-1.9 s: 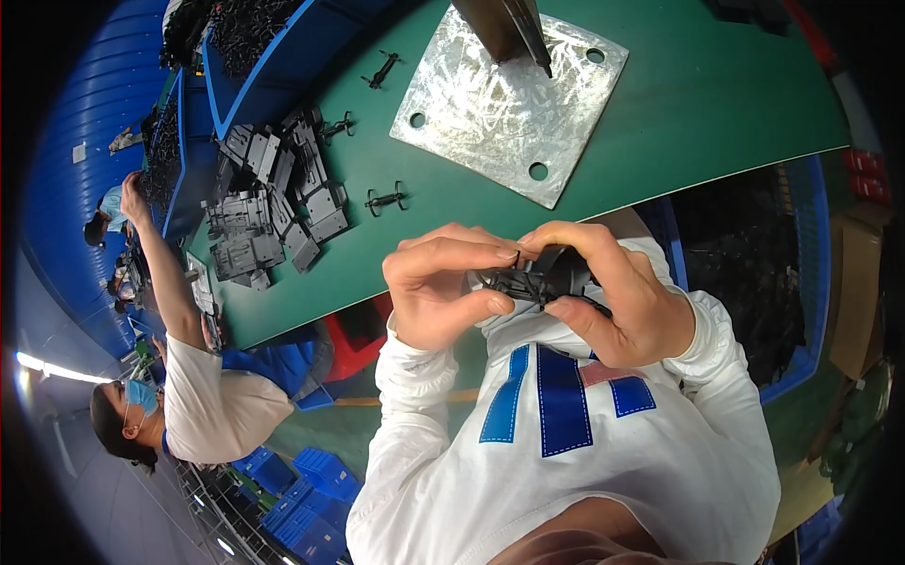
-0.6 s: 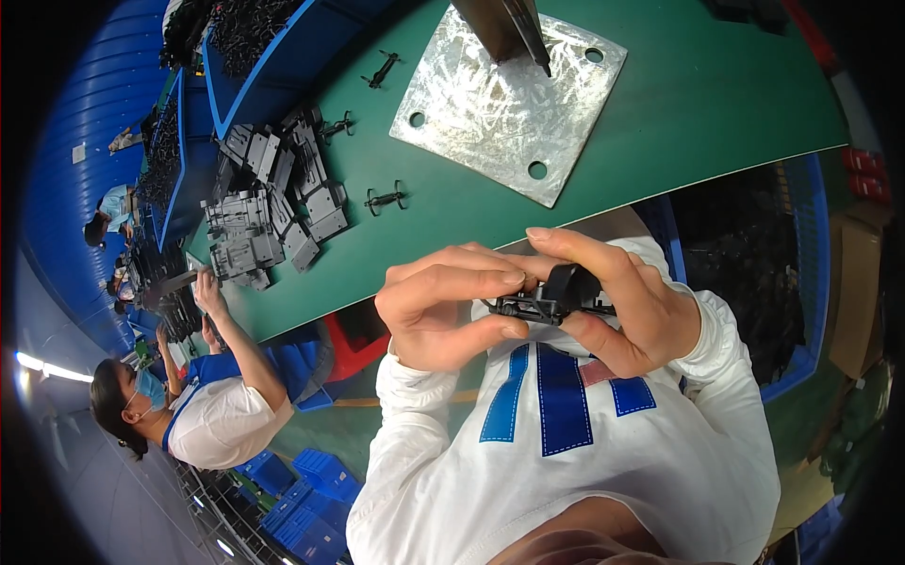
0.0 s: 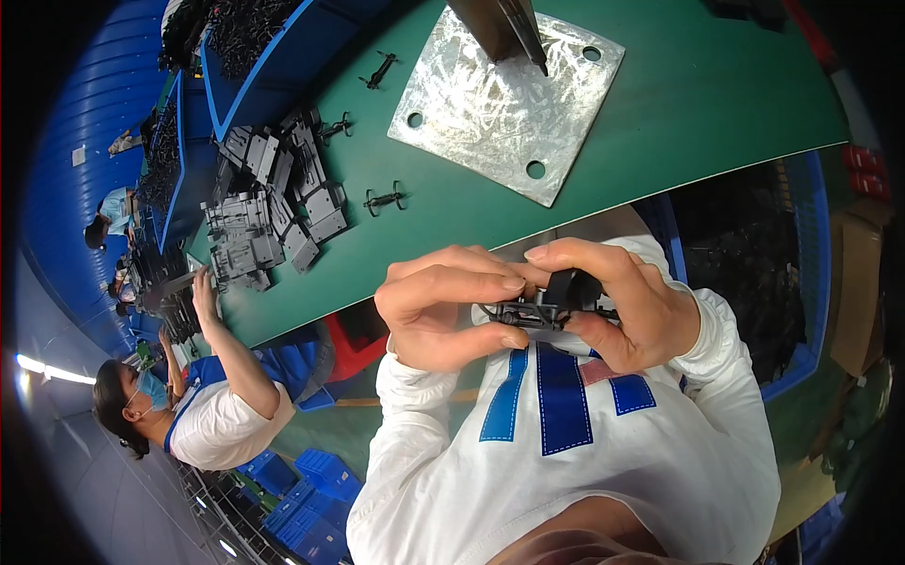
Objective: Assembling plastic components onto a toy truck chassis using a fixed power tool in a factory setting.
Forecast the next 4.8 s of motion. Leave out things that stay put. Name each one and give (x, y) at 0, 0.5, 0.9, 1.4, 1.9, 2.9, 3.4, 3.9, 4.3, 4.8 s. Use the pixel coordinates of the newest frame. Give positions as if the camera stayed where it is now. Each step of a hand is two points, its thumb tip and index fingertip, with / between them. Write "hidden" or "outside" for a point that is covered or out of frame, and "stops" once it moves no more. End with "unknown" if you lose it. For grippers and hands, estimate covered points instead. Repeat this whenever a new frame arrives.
black plastic toy truck chassis: (552, 305) (552, 305) (555, 295) (557, 302) (553, 303) (552, 307) (544, 282) (548, 262) (549, 270) (546, 260)
left hand: (527, 345)/(511, 288) (526, 346)/(509, 290) (516, 283)/(496, 257) (525, 261)/(509, 242) (519, 250)/(509, 243) (537, 278)/(516, 250) (534, 279)/(493, 230) (549, 286)/(513, 213) (529, 298)/(504, 241) (527, 273)/(497, 233)
right hand: (560, 321)/(539, 244) (565, 321)/(536, 251) (574, 317)/(524, 199) (565, 303)/(516, 179) (564, 300)/(512, 178) (566, 316)/(509, 184) (564, 298)/(520, 183) (567, 245)/(552, 190) (569, 267)/(558, 195) (563, 245)/(559, 166)

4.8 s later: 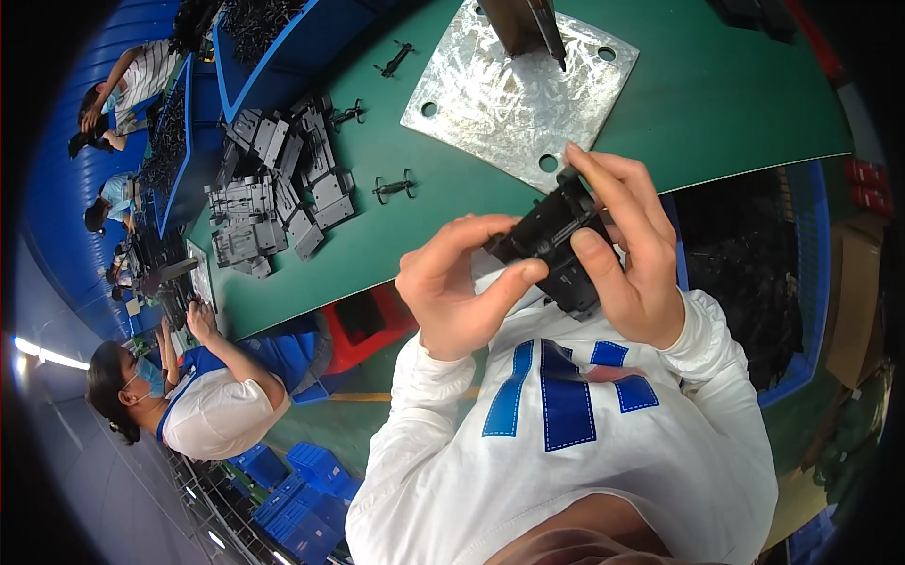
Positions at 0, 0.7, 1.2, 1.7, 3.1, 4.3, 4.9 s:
black plastic toy truck chassis: (559, 250) (562, 237) (556, 239) (561, 238) (558, 255) (601, 182) (610, 187)
left hand: (538, 264)/(510, 222) (546, 265)/(512, 233) (546, 276)/(517, 239) (523, 262)/(511, 242) (564, 328)/(520, 219) (542, 147)/(506, 98) (547, 152)/(502, 98)
right hand: (576, 236)/(576, 157) (538, 276)/(544, 248) (553, 287)/(536, 257) (565, 260)/(541, 249) (577, 315)/(557, 242) (609, 100)/(539, 109) (616, 102)/(537, 108)

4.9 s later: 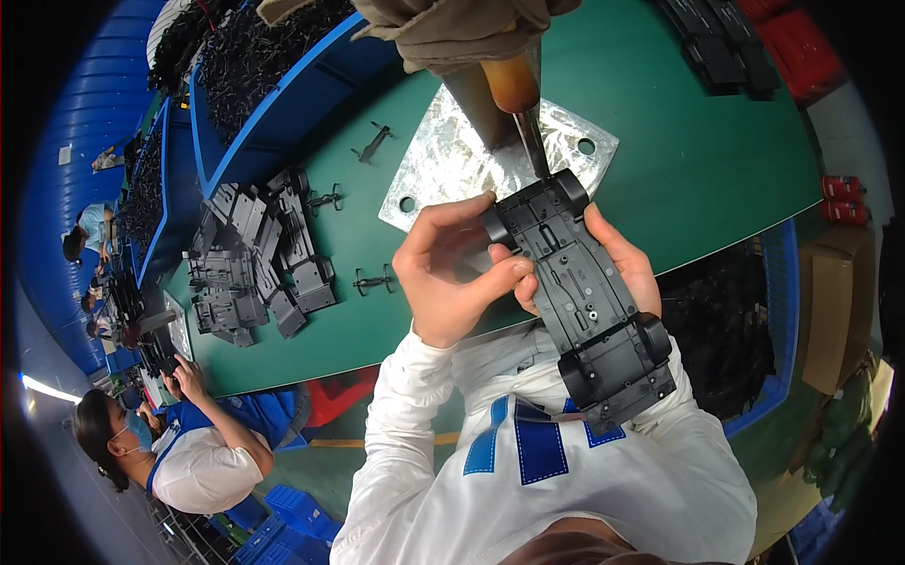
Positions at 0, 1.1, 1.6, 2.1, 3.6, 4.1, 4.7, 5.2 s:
black plastic toy truck chassis: (581, 294) (578, 292) (579, 292) (580, 291) (579, 291) (594, 281) (604, 278) (607, 277)
left hand: (523, 262)/(481, 203) (517, 256)/(479, 203) (519, 256)/(480, 203) (519, 257)/(480, 202) (517, 256)/(478, 203) (529, 246)/(498, 192) (544, 242)/(513, 189) (542, 240)/(509, 188)

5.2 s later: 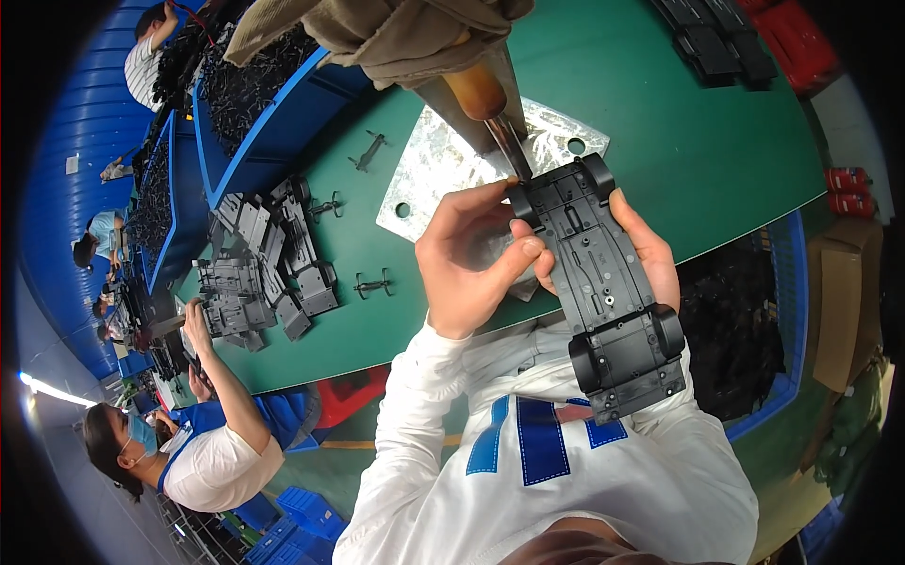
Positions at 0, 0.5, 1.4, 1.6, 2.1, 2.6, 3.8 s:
black plastic toy truck chassis: (598, 277) (597, 277) (599, 279) (599, 279) (598, 278) (598, 280) (579, 310)
left hand: (533, 242)/(499, 191) (533, 241)/(499, 192) (532, 241)/(498, 192) (533, 242)/(499, 193) (532, 242)/(498, 191) (532, 243)/(499, 193) (523, 275)/(504, 229)

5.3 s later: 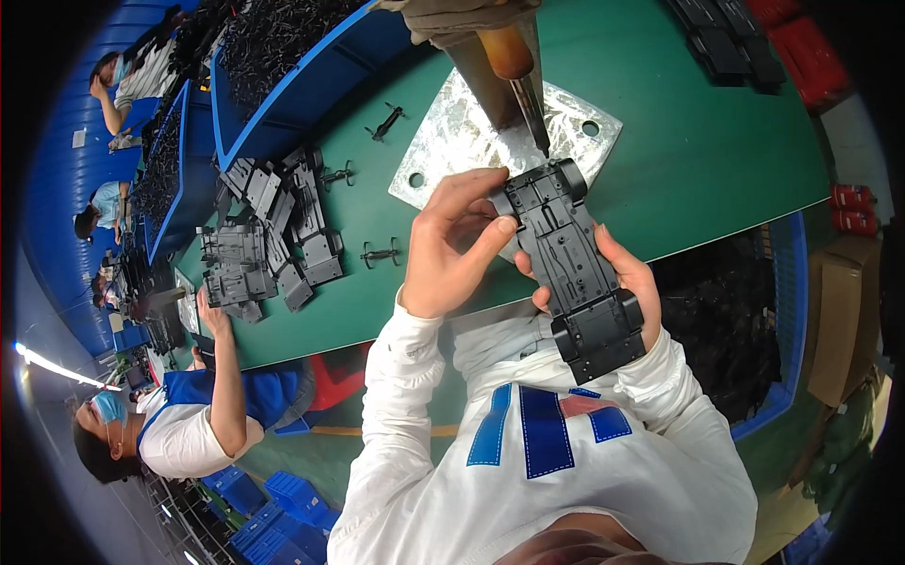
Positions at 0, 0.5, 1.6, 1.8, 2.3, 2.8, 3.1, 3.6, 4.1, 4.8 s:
black plastic toy truck chassis: (568, 264) (568, 266) (568, 300) (565, 299) (563, 300) (568, 297) (568, 298) (572, 286) (568, 242) (555, 236)
left hand: (508, 226)/(499, 179) (521, 239)/(504, 177) (520, 275)/(500, 202) (518, 274)/(498, 200) (517, 270)/(500, 201) (515, 274)/(496, 203) (515, 276)/(495, 204) (517, 256)/(499, 191) (510, 205)/(496, 158) (497, 192)/(485, 141)
right hand: (602, 224)/(539, 223) (607, 227)/(535, 231) (618, 256)/(543, 256) (614, 255)/(553, 237) (610, 260)/(556, 237) (608, 255)/(558, 224) (611, 257)/(562, 224) (613, 239)/(553, 216) (597, 196)/(531, 193) (589, 185)/(519, 182)

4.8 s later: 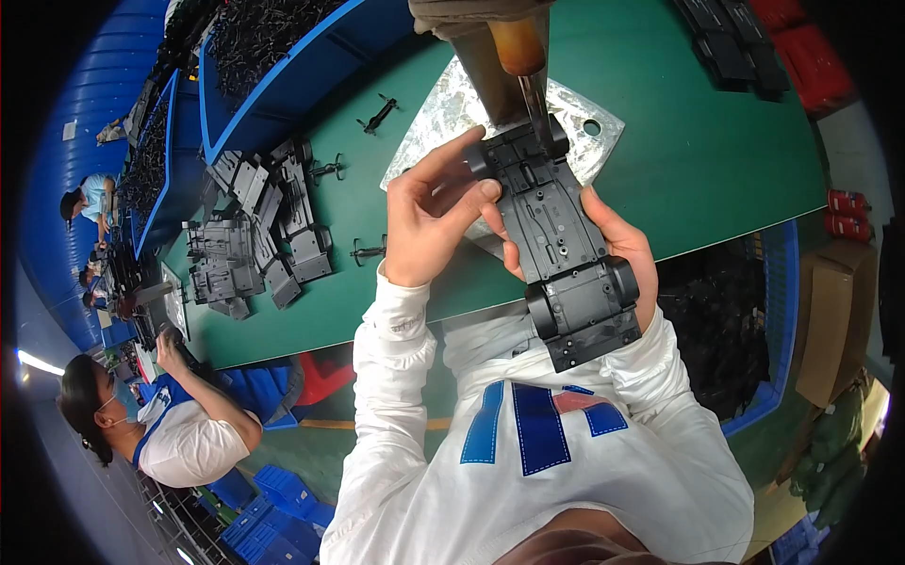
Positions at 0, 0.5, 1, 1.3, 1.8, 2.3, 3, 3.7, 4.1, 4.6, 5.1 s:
black plastic toy truck chassis: (553, 237) (555, 234) (557, 234) (556, 234) (553, 235) (553, 235) (554, 234) (554, 234) (556, 235) (555, 238) (581, 232)
left hand: (494, 191)/(483, 137) (496, 188)/(486, 136) (497, 184)/(489, 136) (495, 189)/(486, 138) (493, 191)/(486, 140) (493, 189)/(485, 140) (493, 191)/(485, 140) (493, 191)/(485, 140) (496, 187)/(488, 136) (495, 192)/(488, 142) (518, 189)/(505, 140)
right hand: (590, 187)/(517, 181) (591, 186)/(521, 177) (593, 185)/(523, 176) (591, 186)/(522, 178) (590, 186)/(520, 181) (591, 185)/(520, 182) (591, 186)/(520, 183) (591, 185)/(520, 182) (592, 186)/(523, 182) (595, 186)/(523, 181) (609, 184)/(544, 179)

